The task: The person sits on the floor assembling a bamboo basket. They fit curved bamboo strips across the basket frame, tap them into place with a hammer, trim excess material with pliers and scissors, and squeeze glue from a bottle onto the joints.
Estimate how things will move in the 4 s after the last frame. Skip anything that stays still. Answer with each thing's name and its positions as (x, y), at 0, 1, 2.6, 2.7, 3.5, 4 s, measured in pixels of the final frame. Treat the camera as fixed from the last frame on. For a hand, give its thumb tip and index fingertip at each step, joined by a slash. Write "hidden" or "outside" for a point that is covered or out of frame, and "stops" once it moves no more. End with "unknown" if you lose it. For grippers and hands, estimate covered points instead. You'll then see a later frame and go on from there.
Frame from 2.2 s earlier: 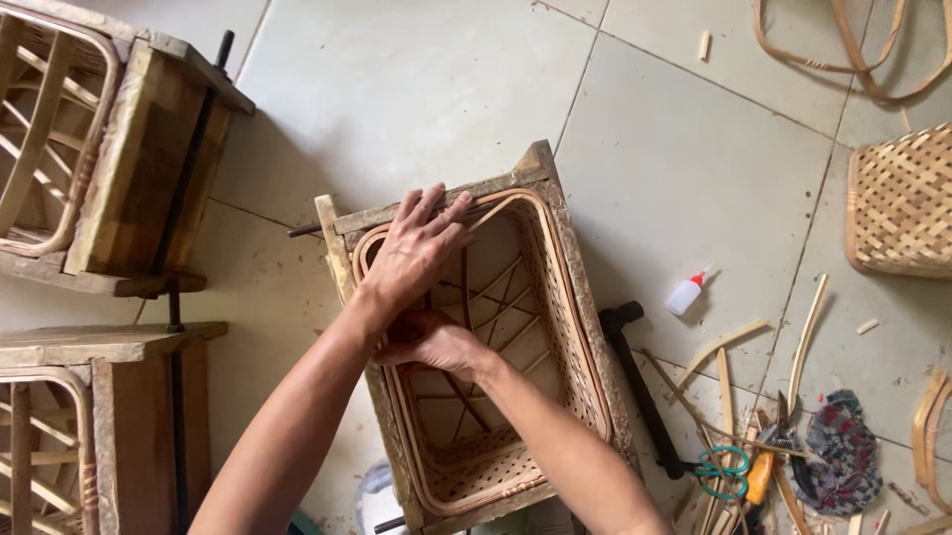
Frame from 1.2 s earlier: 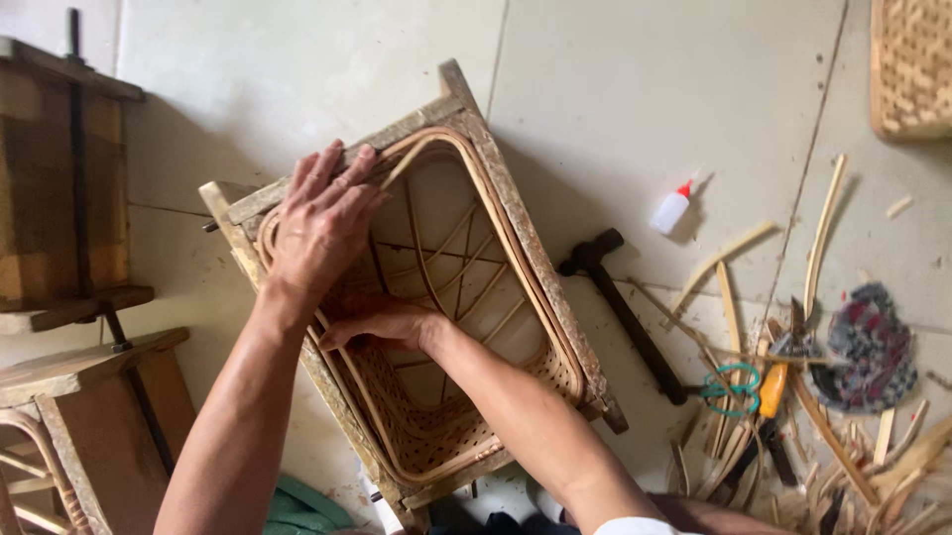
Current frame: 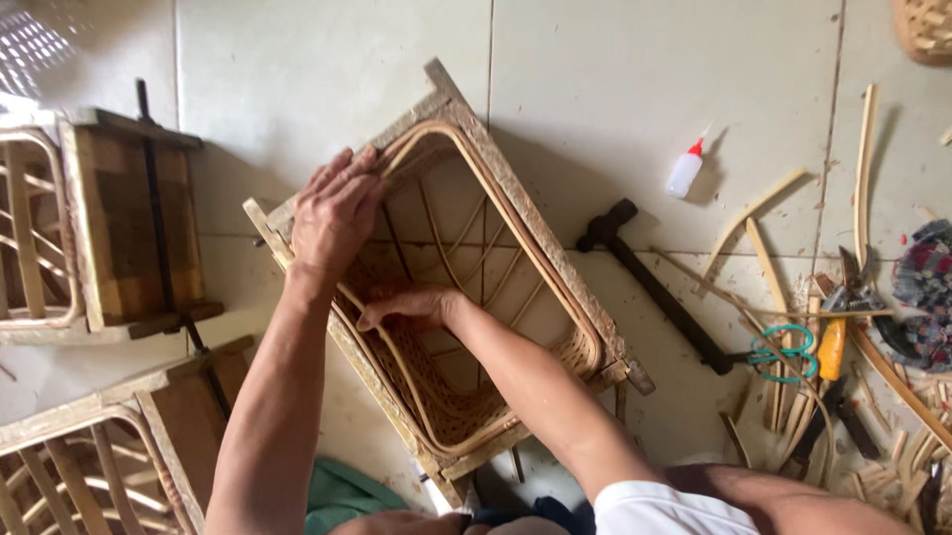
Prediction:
woven bamboo basket in wooden mold: (443, 285) (430, 293) hidden (418, 291) (426, 263) (426, 267)
curved bamboo strip: (759, 309) (759, 309) (798, 317) (799, 317) (501, 214) (495, 211)
left hand: (386, 169)/(388, 164) (381, 166)/(375, 143) unknown
right hand: (347, 326)/(341, 317) (504, 201)/(468, 194) (714, 292)/(719, 272) (697, 282)/(697, 270) (432, 149)/(419, 110) (408, 157)/(395, 123)

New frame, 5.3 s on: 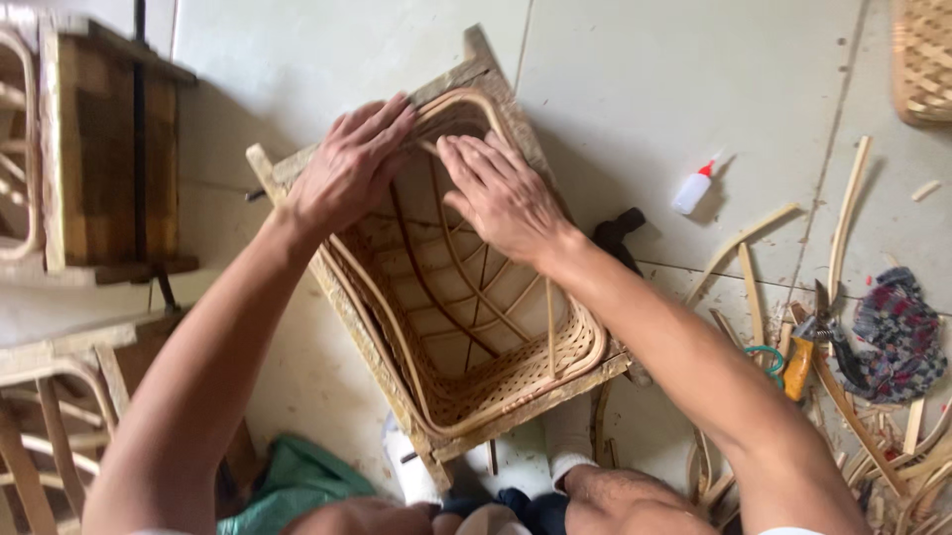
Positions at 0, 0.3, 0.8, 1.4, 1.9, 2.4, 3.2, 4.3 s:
woven bamboo basket in wooden mold: (446, 260) (449, 260) (444, 257) (450, 269) (391, 301) (436, 288) (467, 298) (455, 298)
hammer with dark handle: (620, 245) (620, 245) (620, 245) (620, 245) (620, 245) (756, 284) (378, 437) (386, 297)
curved bamboo strip: (528, 238) (523, 216) (525, 218) (398, 245) stops
left hand: (399, 154)/(408, 98) (455, 194)/(441, 174) (504, 203)/(506, 196) (349, 192)/(306, 194) (265, 318)/(235, 328) (289, 316)/(258, 320) (327, 340)/(294, 342) (336, 295)/(297, 289)
right hand: (444, 193)/(442, 127) (570, 300)/(601, 228) (562, 295)/(589, 244) (645, 342)/(648, 306) (641, 277)/(648, 252) (737, 245)/(746, 241) (382, 332)/(357, 364) (348, 249)/(367, 260)

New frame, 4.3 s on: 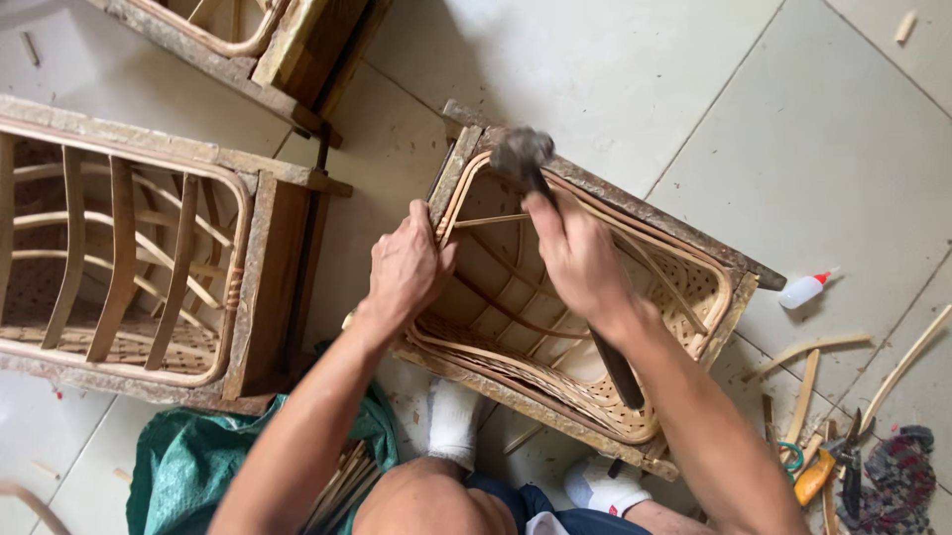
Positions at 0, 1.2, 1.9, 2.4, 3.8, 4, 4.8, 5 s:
woven bamboo basket in wooden mold: (565, 294) (549, 295) (497, 286) (514, 286) (502, 282) (499, 283) (503, 289) (506, 287)
hammer with dark handle: (573, 267) (718, 360) (732, 422) (718, 418) (691, 397) stops
teal-handled scissors: (785, 458) (785, 458) (785, 458) (785, 458) (785, 458) (785, 458) (774, 473) (768, 483)
left hand: (453, 243)/(422, 220) (410, 295)/(387, 277) (540, 427)/(562, 368) (555, 332)/(601, 315) (595, 225)/(593, 171) (600, 228)/(594, 170) (608, 221)/(589, 194) (599, 219)/(580, 188)
right hand: (538, 209)/(528, 225) (676, 349)/(665, 323) (705, 394)/(697, 384) (711, 386)/(728, 366) outside (743, 529)/(754, 527) (743, 456)/(754, 433) (774, 483)/(791, 476)

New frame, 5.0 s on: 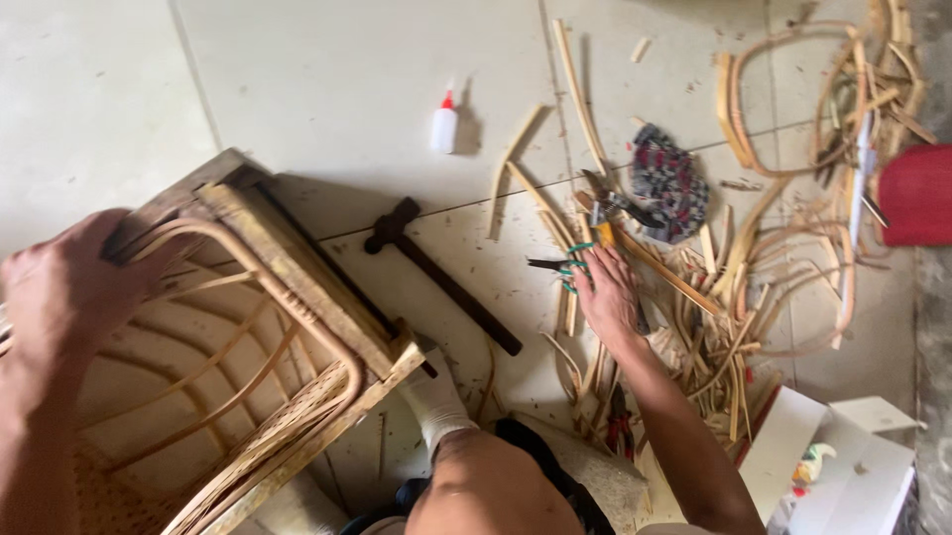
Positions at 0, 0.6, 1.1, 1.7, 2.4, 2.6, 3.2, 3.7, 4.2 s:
woven bamboo basket in wooden mold: (193, 372) (199, 346) (191, 347) (184, 347) (187, 367) (153, 375) (177, 369) (190, 368) (200, 368)
red and black pliers: (619, 427) (619, 427) (619, 427) (619, 427) (624, 416) (632, 385) (394, 312) (209, 266) (212, 249)
left hand: (182, 245)/(136, 237) (196, 224)/(156, 226) (163, 218)/(122, 227) (163, 223)/(113, 223) (181, 207)/(137, 207) (183, 202)/(148, 203) (227, 179)/(178, 180) (201, 167)/(183, 159) (199, 162)/(191, 153)
right hand: (571, 267)/(578, 248) (599, 351)/(610, 334) (634, 300)/(645, 285) (555, 261)/(574, 227) (603, 415)/(614, 412) (620, 351)/(624, 349) (408, 303)/(396, 302) (245, 276)/(233, 270) (257, 253)/(254, 257)

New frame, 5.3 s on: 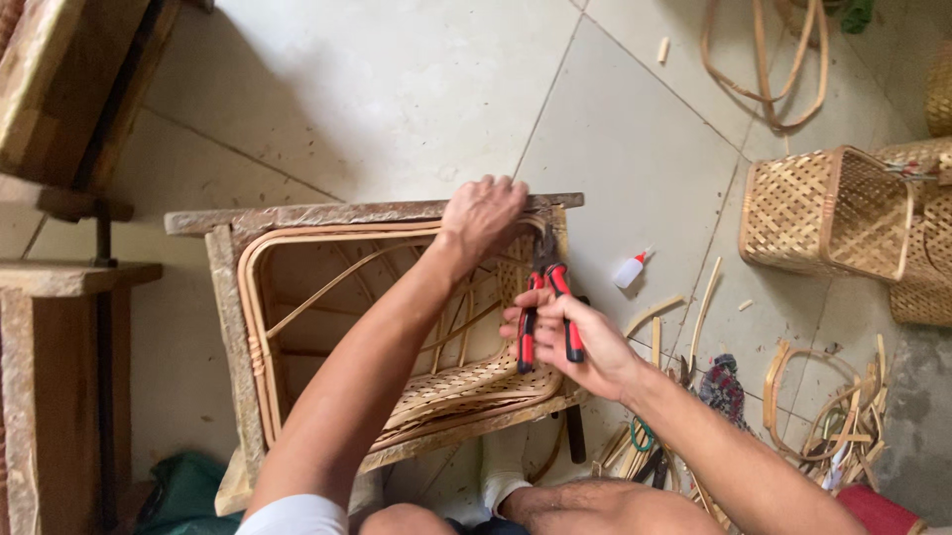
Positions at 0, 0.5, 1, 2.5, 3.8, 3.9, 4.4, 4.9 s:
woven bamboo basket in wooden mold: (394, 334) (374, 326) (444, 331) (412, 298) (417, 295) (408, 316) (402, 311) (397, 307)
red and black pliers: (547, 294) (598, 378) (620, 458) (597, 421) stops
curved bamboo strip: hidden hidden hidden (381, 258) (371, 296) (374, 299) (362, 276) (362, 276)
curved bamboo strip: hidden hidden hidden hidden hidden hidden (667, 398) (712, 431)
left hand: (512, 211)/(509, 192) (480, 212)/(442, 199) (472, 268)/(471, 203) (283, 379)/(229, 365) (270, 389)/(242, 347) (262, 392)/(220, 359) unknown
right hand: (551, 315)/(531, 309) (580, 389)/(569, 409) (588, 463)/(598, 471) (322, 277)/(277, 248) (322, 333)/(303, 312) (351, 353)/(339, 310) (667, 396)/(665, 389) (732, 405)/(748, 396)

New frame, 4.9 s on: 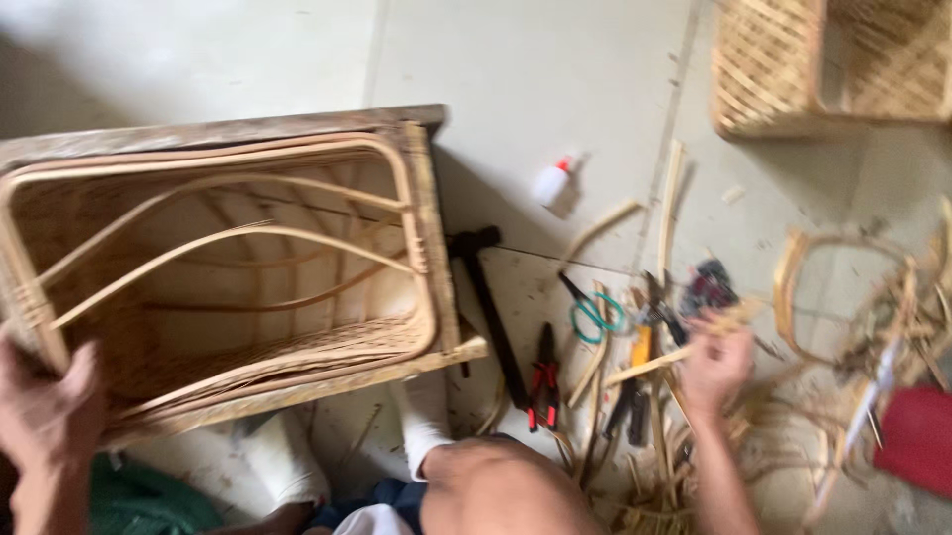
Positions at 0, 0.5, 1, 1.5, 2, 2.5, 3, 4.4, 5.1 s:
woven bamboo basket in wooden mold: (223, 275) (242, 249) (228, 237) (202, 229) (215, 230) (227, 236) (201, 294) stops
curved bamboo strip: (687, 349) (152, 228) (217, 256) (224, 250) (234, 251) (232, 258) (237, 284) stops
left hand: (83, 342)/(25, 322) (118, 348)/(44, 335) (120, 341)/(41, 331) (93, 337)/(30, 303) (114, 338)/(86, 304) (108, 345)/(28, 314) (106, 369)/outside (346, 366)/(340, 316) (418, 356)/(421, 340)
right hand: (703, 317)/(722, 302) (144, 260)/(82, 217) (126, 289)/(86, 267) (133, 294)/(103, 279) (150, 296)/(122, 290) (162, 290)/(124, 266) (419, 217)/(417, 191) (507, 332)/(507, 314) (475, 298)/(488, 277)

